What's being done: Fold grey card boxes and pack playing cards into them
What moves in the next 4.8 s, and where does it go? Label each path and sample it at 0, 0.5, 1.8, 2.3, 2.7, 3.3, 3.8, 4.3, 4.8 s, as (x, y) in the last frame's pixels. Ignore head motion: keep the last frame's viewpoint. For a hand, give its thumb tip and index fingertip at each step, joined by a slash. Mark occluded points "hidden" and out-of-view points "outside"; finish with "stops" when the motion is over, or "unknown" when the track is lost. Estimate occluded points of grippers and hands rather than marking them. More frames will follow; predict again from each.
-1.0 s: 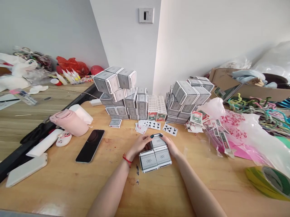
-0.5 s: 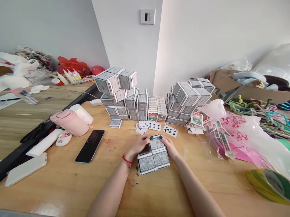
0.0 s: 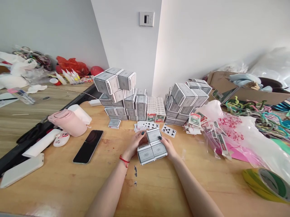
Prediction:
grey box structure of folded playing cards: (152, 148) (154, 137) (154, 139) (153, 139) (154, 137) (155, 139) (156, 134) (152, 137) (154, 128)
left hand: (144, 133)/(148, 133) (147, 136)/(145, 127) unknown
right hand: (160, 138)/(156, 141) (160, 137)/(159, 131) (163, 132)/(160, 129) (163, 133)/(160, 131) (164, 133)/(162, 129) (160, 135)/(162, 127) (166, 134)/(165, 131) (161, 137)/(160, 129) (163, 129)/(164, 120)

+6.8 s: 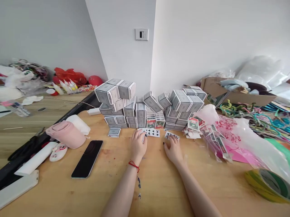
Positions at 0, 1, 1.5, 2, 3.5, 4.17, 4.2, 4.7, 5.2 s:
small bunch of black-suit playing cards: (171, 136) (163, 143) (163, 143) (162, 141) (158, 136) (157, 138) (156, 139) (157, 141) (155, 137)
red and green playing card pack: (193, 124) (193, 124) (200, 120) (194, 123) stops
left hand: (146, 137)/(147, 135) (149, 141)/(150, 137) (149, 141)/(151, 136) (155, 145)/(155, 136) (156, 141)/(152, 132) (156, 142)/(151, 129) (154, 141)/(150, 129) (152, 142)/(153, 133) (151, 138)/(150, 135)
right hand: (165, 142)/(166, 135) (177, 135)/(182, 128) (193, 127)/(206, 123) (166, 141)/(168, 132) (166, 137)/(167, 136) (159, 139)/(157, 137) stops

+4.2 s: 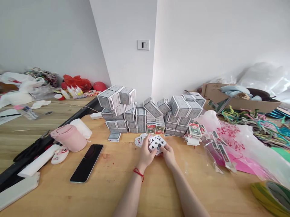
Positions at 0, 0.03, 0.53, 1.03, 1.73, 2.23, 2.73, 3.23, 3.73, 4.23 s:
left hand: (156, 148)/(151, 135) (154, 147)/(150, 134) (152, 147)/(153, 138) (150, 144)/(150, 140) (149, 142)/(150, 141) (150, 142)/(150, 139) (149, 142)/(150, 139) (150, 143)/(150, 143) stops

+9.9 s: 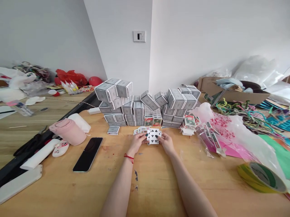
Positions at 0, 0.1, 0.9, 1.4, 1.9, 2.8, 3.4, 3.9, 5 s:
left hand: (147, 136)/(149, 134) (148, 136)/(149, 134) (151, 137)/(152, 134) (152, 137)/(153, 135) (152, 136)/(153, 135) (149, 135)/(148, 141) (148, 135)/(147, 140) (149, 133)/(148, 142) (148, 135)/(149, 136)

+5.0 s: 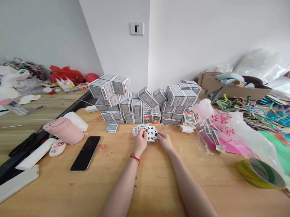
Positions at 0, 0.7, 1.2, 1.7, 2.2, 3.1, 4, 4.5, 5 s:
left hand: (146, 133)/(148, 134) (151, 136)/(151, 139) (149, 135)/(150, 138) (153, 137)/(155, 138) (148, 134)/(149, 136) (148, 134)/(146, 139) (150, 133)/(150, 131) (147, 134)/(148, 129) (146, 133)/(146, 127)
right hand: (156, 134)/(153, 134) (157, 135)/(156, 134) (158, 134)/(156, 132) (160, 132)/(159, 134) (156, 134)/(154, 134) (157, 135)/(155, 135) (151, 136)/(152, 138) (155, 136)/(154, 128) (154, 134)/(154, 130)

